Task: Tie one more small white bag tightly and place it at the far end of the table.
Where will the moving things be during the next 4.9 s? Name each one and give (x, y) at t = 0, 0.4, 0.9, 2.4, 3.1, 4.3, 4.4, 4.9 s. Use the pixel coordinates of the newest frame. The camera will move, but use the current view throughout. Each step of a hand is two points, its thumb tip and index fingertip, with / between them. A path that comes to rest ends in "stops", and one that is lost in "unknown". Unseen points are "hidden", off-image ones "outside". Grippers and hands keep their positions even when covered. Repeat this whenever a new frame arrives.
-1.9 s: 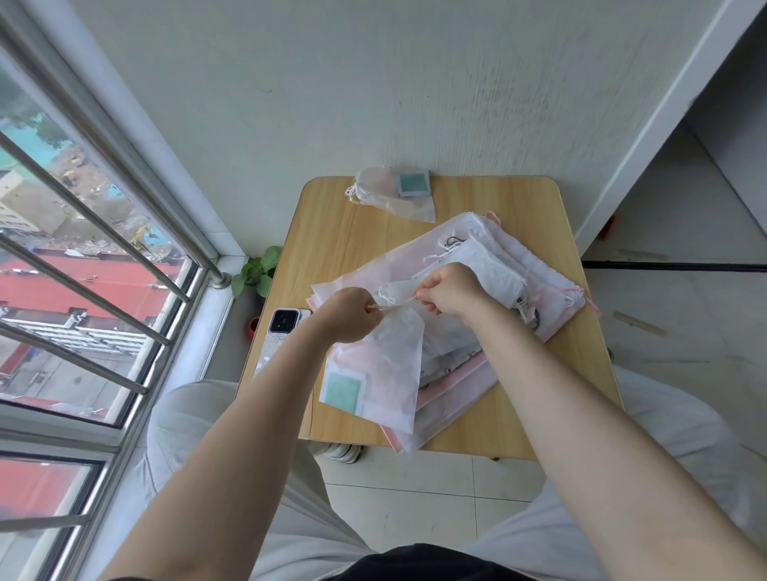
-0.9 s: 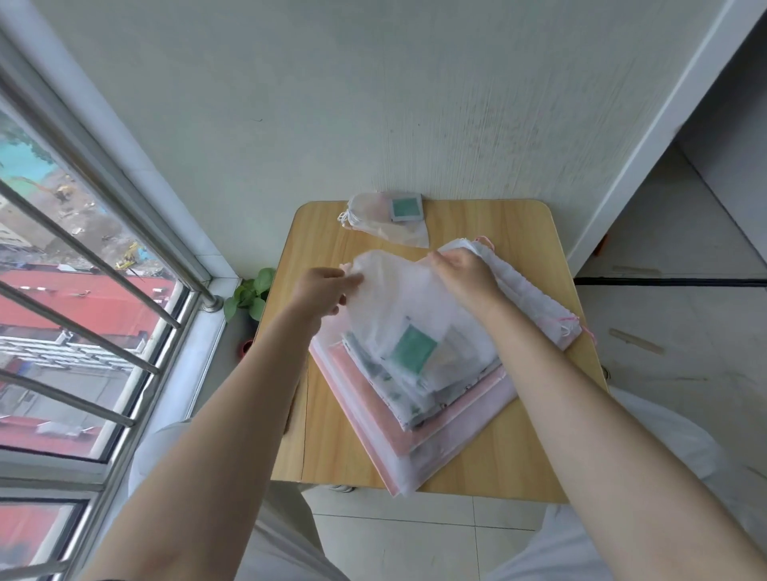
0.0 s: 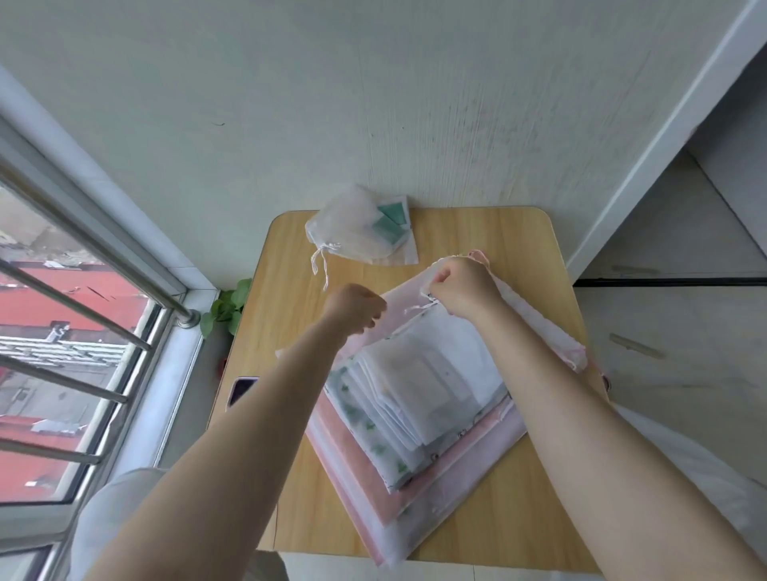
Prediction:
small white drawstring bag with white packet: (431, 365) (436, 366) (393, 385) (381, 469) (379, 457) (371, 469) (373, 465) (377, 456)
left hand: (381, 305)/(380, 308) (387, 323)/(394, 325) (347, 346)/(344, 351) (288, 335)/(280, 355) (325, 353)/(314, 373) (324, 291)/(343, 301) (339, 334)/(353, 339) (379, 359)/(379, 361)
right hand: (442, 288)/(436, 292) (463, 297)/(458, 300) (382, 322)/(400, 320) (425, 313)/(435, 319) (396, 338)/(410, 352) (343, 335)/(347, 360) (350, 327)/(350, 348) (365, 304)/(359, 319)

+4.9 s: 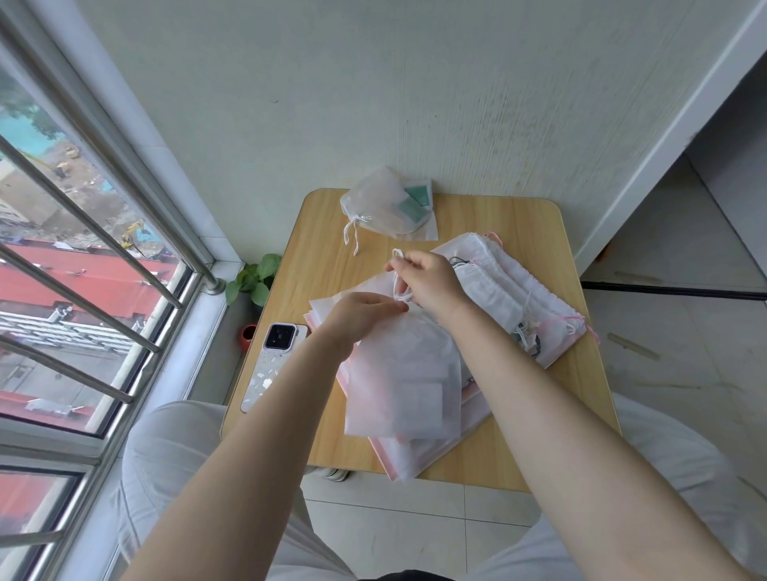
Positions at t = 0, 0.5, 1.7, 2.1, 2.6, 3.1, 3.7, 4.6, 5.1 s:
small white drawstring bag with white packet: (404, 374) (392, 374) (400, 398) (410, 394) (412, 386) (413, 385) (413, 384) (411, 381) (414, 374)
left hand: (406, 305)/(405, 309) (376, 290)/(386, 292) (410, 309)/(420, 319) (406, 301)/(418, 311) (395, 300)/(402, 310) (397, 305)/(400, 303) (401, 313)/(402, 301) (394, 301)/(395, 299) (387, 301)/(390, 311)
right hand: (397, 258)/(390, 272) (387, 324)/(407, 326) (397, 259)/(390, 253) (417, 288)/(401, 293) (414, 290)/(421, 311) (404, 305)/(403, 315) (418, 295)/(407, 293) (415, 312)/(416, 311) (440, 267)/(448, 275)

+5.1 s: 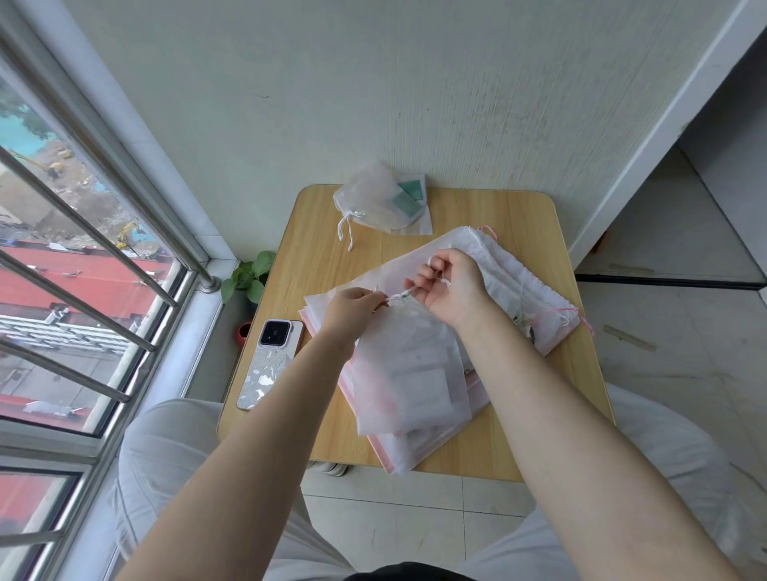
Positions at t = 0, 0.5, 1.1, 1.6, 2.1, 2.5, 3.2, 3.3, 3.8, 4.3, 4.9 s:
left hand: (381, 296)/(384, 305) (361, 302)/(368, 307) (382, 294)/(396, 285) (375, 285)/(384, 294) (392, 299)/(399, 304) (396, 295)/(403, 306) (387, 299)/(392, 305) (390, 298)/(393, 298) (397, 298)/(384, 297) (402, 297)/(398, 306) (391, 300)/(390, 296)
right hand: (433, 261)/(442, 268) (420, 286)/(415, 288) (398, 303)/(401, 310) (408, 305)/(411, 309) (402, 290)/(406, 300) (397, 260)/(400, 221) (405, 301)/(406, 300) (398, 302)/(404, 291) (395, 314)/(403, 297) (399, 303)/(408, 297) (395, 300)/(398, 296)

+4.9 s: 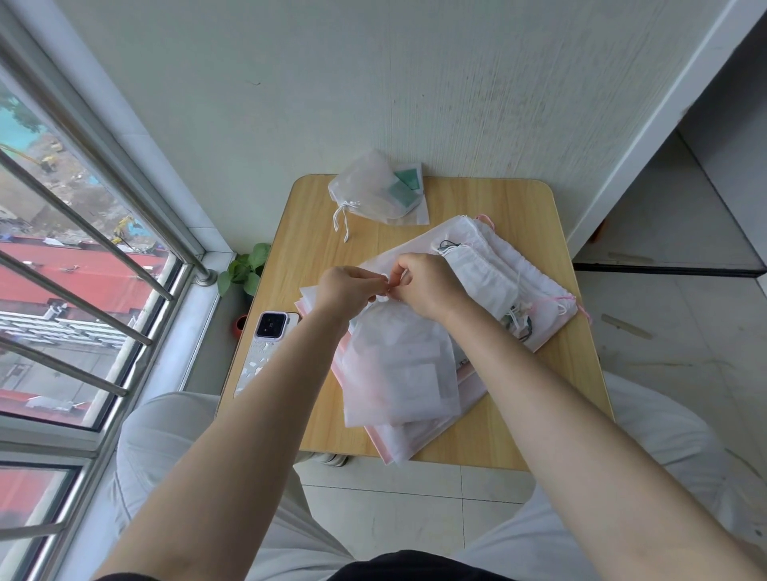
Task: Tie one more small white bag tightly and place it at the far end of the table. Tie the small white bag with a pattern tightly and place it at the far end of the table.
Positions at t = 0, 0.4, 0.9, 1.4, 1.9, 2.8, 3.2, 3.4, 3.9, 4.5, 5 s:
small white drawstring bag with white packet: (400, 363) (406, 365) (420, 360) (422, 360) (420, 358) (421, 352) (425, 351) (418, 308) (391, 197) (388, 190) (388, 190)
small white drawstring bag with brown pattern: hidden hidden hidden hidden hidden hidden hidden hidden (439, 299) (439, 299) (416, 290)
left hand: (387, 291)/(386, 287) (385, 299)/(383, 299) (389, 295)/(384, 304) (390, 294)/(382, 305) (393, 294)/(389, 290) (367, 293)/(366, 311) (405, 287)/(394, 296) (376, 259)/(374, 268) (346, 201)/(353, 205) (390, 244)/(398, 243) (422, 251)/(425, 241)
right hand: (391, 291)/(395, 286) (390, 283)/(390, 285) (399, 291)/(391, 295) (394, 289)/(394, 296) (399, 297)/(389, 303) (419, 280)/(423, 284) (403, 271)/(404, 273) (411, 238)/(418, 254) (442, 170)/(445, 161) (470, 253)/(474, 235) (414, 240)/(420, 247)

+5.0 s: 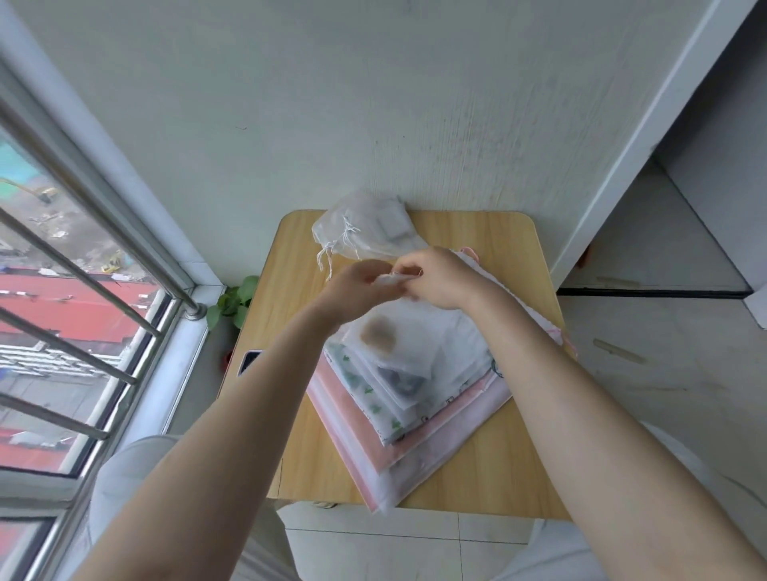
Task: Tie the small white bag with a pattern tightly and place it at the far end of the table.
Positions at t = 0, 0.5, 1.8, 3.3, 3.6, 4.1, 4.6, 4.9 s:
small white drawstring bag with brown pattern: (398, 328) (373, 339) (368, 342) (372, 362) (369, 362) (361, 358) (362, 361) (368, 371)
left hand: (402, 290)/(405, 279) (345, 314)/(334, 323) (277, 314)/(270, 336) (377, 299)/(394, 318) (347, 276)/(372, 300) (332, 270)/(358, 284) (332, 274)/(354, 291) (319, 280)/(317, 309)
right hand: (394, 280)/(400, 286) (389, 293)/(417, 309) (453, 284)/(452, 288) (366, 253)/(357, 282) (387, 298)/(373, 304) (351, 333)/(353, 305) (352, 313)/(362, 313) (360, 323)/(363, 332)

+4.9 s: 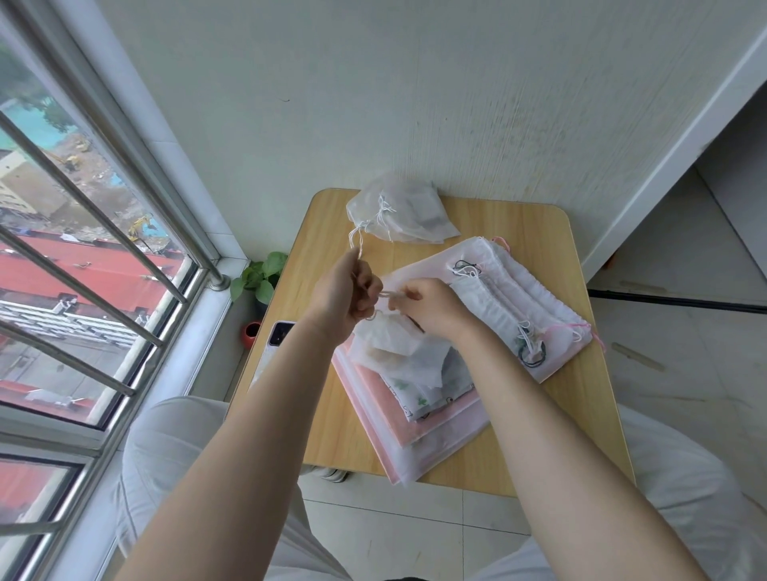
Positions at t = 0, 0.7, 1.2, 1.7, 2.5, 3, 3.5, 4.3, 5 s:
small white drawstring bag with brown pattern: (399, 347) (406, 340) (406, 343) (408, 343) (406, 341) (410, 345) (406, 346) (415, 349) (416, 347)
left hand: (359, 254)/(357, 282) (320, 270)/(331, 287) (348, 276)/(341, 298) (367, 309)/(361, 332) (394, 301)/(406, 308) (393, 295)/(399, 298) (394, 294)/(404, 304) (392, 301)/(394, 301) (399, 300)/(391, 300)
right hand: (394, 300)/(397, 309) (457, 257)/(469, 275) (422, 282)/(429, 282) (405, 323)/(415, 318) (397, 315)/(408, 318) (398, 292)/(418, 311) (393, 244)/(387, 225) (397, 311)/(401, 295) (401, 315)/(404, 303)

